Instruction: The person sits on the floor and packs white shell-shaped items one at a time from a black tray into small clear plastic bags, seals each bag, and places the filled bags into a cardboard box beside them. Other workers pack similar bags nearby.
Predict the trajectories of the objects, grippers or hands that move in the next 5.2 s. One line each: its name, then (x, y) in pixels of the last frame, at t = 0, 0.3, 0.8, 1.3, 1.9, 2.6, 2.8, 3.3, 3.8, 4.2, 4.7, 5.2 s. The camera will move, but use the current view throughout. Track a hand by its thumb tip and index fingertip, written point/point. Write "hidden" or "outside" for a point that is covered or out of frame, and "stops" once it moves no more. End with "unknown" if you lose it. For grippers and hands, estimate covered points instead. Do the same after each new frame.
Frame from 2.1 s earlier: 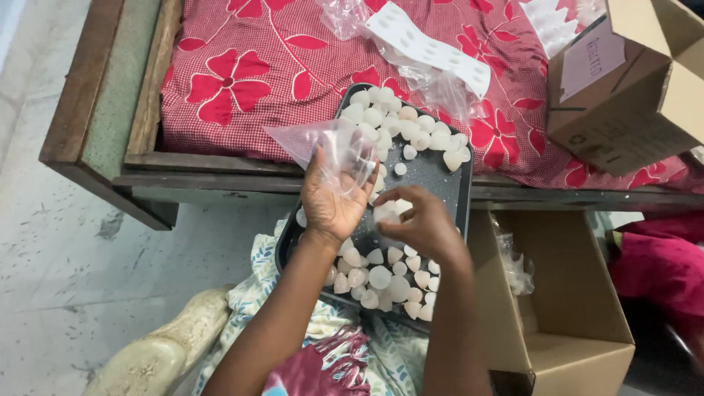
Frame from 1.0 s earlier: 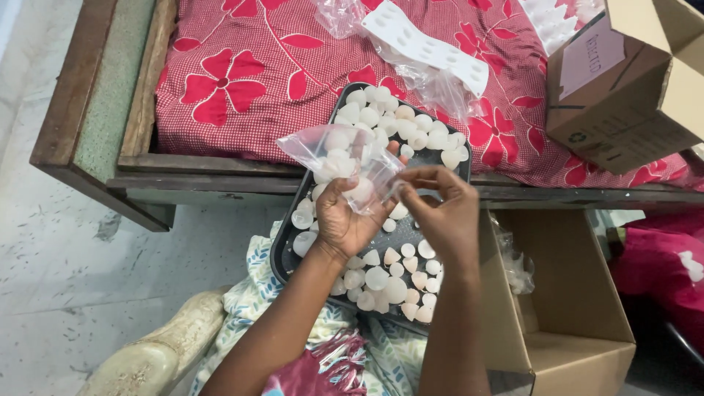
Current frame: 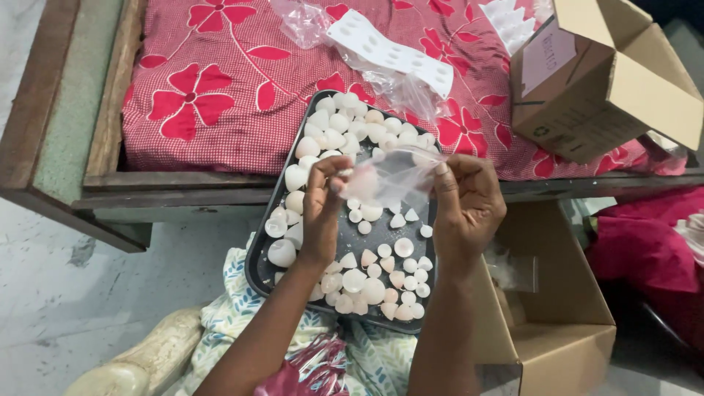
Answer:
clear plastic zip bag: (385, 178) (398, 197) (364, 196) (348, 195) (353, 196) (352, 212) (353, 213) (352, 214) (353, 214) (353, 213) (358, 208) (351, 223)
handful of white shell-shaped pieces: (363, 184) (393, 210) (342, 203) (330, 203) (335, 203) (350, 216) (352, 219) (354, 219) (356, 217) (350, 218) (349, 216) (357, 227)
left hand: (337, 186)/(346, 161) (376, 208)/(378, 181) (325, 167)/(325, 161) (312, 164)/(311, 157) (351, 174)/(345, 168) (354, 193)/(354, 181) (359, 193)/(357, 183) (361, 195)/(363, 182) (360, 191)/(357, 182) (348, 187)/(340, 179) (346, 180)/(331, 178) (367, 207)/(370, 197)
right hand: (443, 167)/(445, 165) (461, 166)/(459, 168) (417, 170)/(416, 165) (399, 171)/(399, 170) (397, 173)/(401, 174) (389, 187)/(394, 184) (388, 186)/(394, 182) (377, 194)/(385, 188) (381, 191)/(388, 187) (396, 185)/(405, 184) (410, 181)/(419, 184) (373, 202)/(379, 196)

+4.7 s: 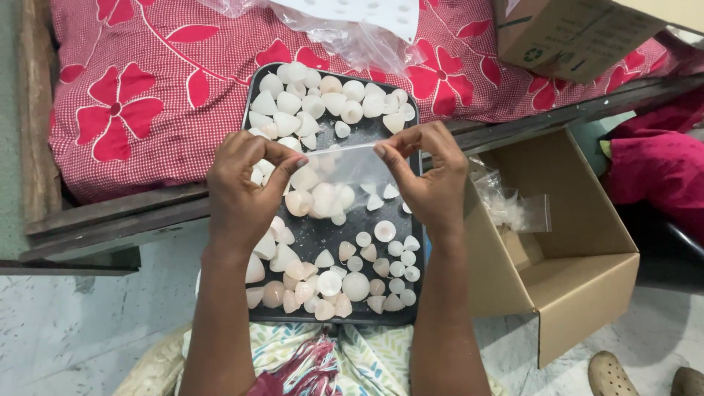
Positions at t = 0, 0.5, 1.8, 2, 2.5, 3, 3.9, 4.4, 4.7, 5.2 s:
clear plastic zip bag: (336, 183) (328, 202) (507, 217) (498, 209) stops
clear plastic zip bag: hidden hidden hidden hidden (330, 50) (277, 43) (198, 140) (235, 157) stops
handful of white shell-shaped pieces: (317, 200) (326, 212) (548, 218) (518, 202) hidden hidden hidden hidden hidden hidden
left hand: (304, 160)/(285, 161) (332, 188)/(333, 176) (529, 208)/(549, 188) (463, 179)/(481, 168) (297, 50)/(311, 56) (256, 74)/(250, 36) (237, 211)/(239, 199) (158, 153)/(162, 145) (166, 152)/(168, 147) (151, 147)/(154, 148)
right hand: (379, 146)/(391, 147) (337, 182)/(344, 172) (567, 226)/(595, 225) (530, 206)/(558, 200) (389, 143)/(391, 131) (302, 127)/(305, 105) (265, 169)/(264, 164) (285, 159)/(287, 142) (288, 152)/(278, 153) (308, 147)/(303, 146)

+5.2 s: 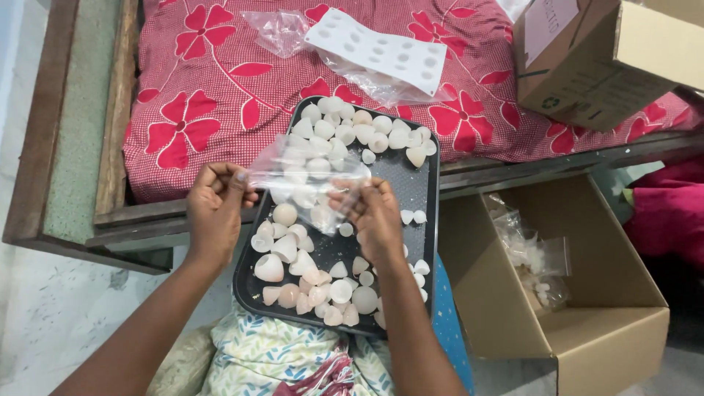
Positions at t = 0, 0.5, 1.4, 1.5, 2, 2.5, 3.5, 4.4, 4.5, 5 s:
clear plastic zip bag: (306, 185) (303, 210) (325, 183) (320, 161) (234, 160) (203, 167) (247, 188) (267, 203) (274, 206) (300, 202)
handful of white shell-shaped pieces: hidden hidden hidden hidden hidden hidden (338, 220) (288, 199) (287, 199) (291, 204)
left hand: (243, 173)/(244, 174) (246, 171)/(258, 164) (218, 163)/(220, 160) (227, 165)/(229, 151) (270, 232)/(280, 161) (227, 170)/(267, 165) (232, 176)/(295, 181) (264, 186)/(315, 188) (265, 189)/(317, 190) (254, 176)/(342, 197)
right hand: (365, 183)/(360, 182) (359, 187)/(356, 190) (380, 176)/(376, 177) (378, 174)/(370, 175) (321, 196)/(285, 187) (324, 197)/(317, 180) (336, 231)/(334, 209) (299, 226)/(313, 194) (317, 216)/(323, 196) (352, 194)/(351, 184)

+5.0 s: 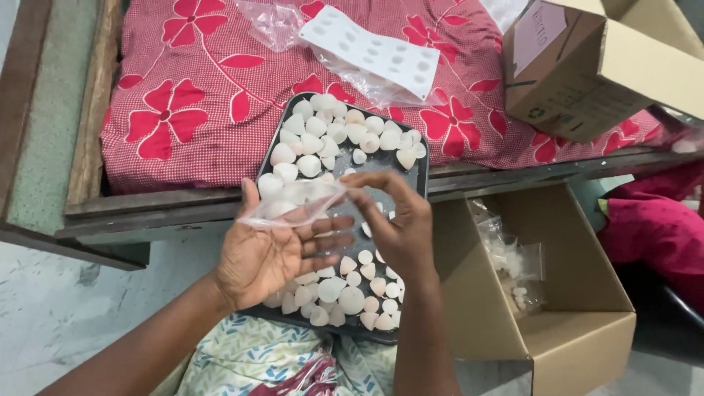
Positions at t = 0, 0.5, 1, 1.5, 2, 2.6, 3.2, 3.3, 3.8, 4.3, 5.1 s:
clear plastic zip bag: (293, 205) (325, 203) (328, 213) (324, 220) (317, 221) (311, 227) (306, 232) (302, 230) (294, 228) (316, 158) (510, 273)
handful of white shell-shaped pieces: (284, 207) (322, 232) (326, 234) (322, 239) (314, 238) (312, 244) (313, 247) (315, 245) (311, 237) (356, 215) (527, 247)
left hand: (246, 176)/(335, 202) (293, 207)/(276, 171) (279, 198)/(280, 200) (287, 208)/(287, 206) (296, 220)/(297, 210) (298, 224)/(297, 216) (295, 223)/(290, 214) (287, 219)/(284, 211) (268, 209)/(269, 205) (299, 231)/(295, 195) (502, 258)/(502, 242)
right hand: (347, 199)/(347, 189) (365, 189)/(370, 174) (373, 188)/(375, 180) (349, 199)/(354, 178) (340, 205)/(345, 183) (318, 221)/(320, 191) (319, 227)/(322, 194) (329, 216)/(331, 200) (329, 242)/(332, 201) (394, 198)/(380, 198) (541, 286)/(547, 281)

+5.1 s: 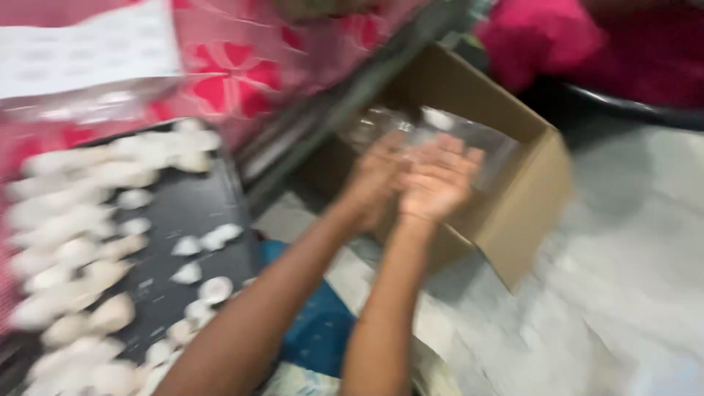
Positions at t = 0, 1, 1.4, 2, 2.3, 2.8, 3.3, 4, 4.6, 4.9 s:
clear plastic zip bag: (456, 148) (435, 165) stops
left hand: (405, 160)/(405, 137) outside outside outside outside (39, 353)/(13, 287) (43, 324)/(34, 289) (55, 324)/(28, 285) outside/(28, 286) outside
right hand: (467, 161)/(478, 146) (144, 197)/(139, 188) (141, 198)/(135, 192) (17, 223)/(21, 206) (33, 207)/(36, 204) (124, 179)/(124, 176) (79, 220)/(111, 178) (66, 304)/(38, 300) (11, 329)/outside (5, 342)/(4, 334)

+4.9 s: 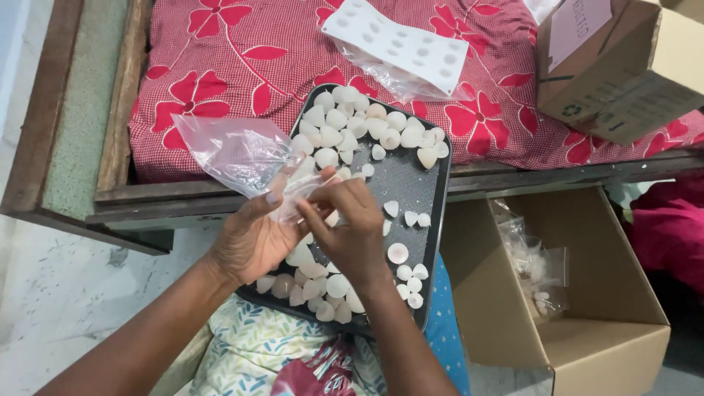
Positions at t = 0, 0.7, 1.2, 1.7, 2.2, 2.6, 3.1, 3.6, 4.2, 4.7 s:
clear plastic zip bag: (248, 160) (244, 143) (274, 159) (247, 152) (250, 153) (246, 138) (222, 162) (241, 173) stops
left hand: (273, 195)/(309, 156) (271, 184)/(291, 147) (247, 165)/(250, 162) (266, 211)/(301, 167) (295, 243)/(304, 164) (262, 200)/(280, 146) (250, 171)/(284, 160) (239, 165)/(298, 165) stops
right hand: (303, 200)/(316, 196) (318, 199)/(308, 202) (355, 178)/(336, 152) (368, 173)/(304, 156) (366, 177)/(295, 167) (348, 180)/(307, 169) (349, 188)/(340, 178) (330, 205)/(329, 181) (346, 217)/(378, 165) (328, 213)/(330, 182)

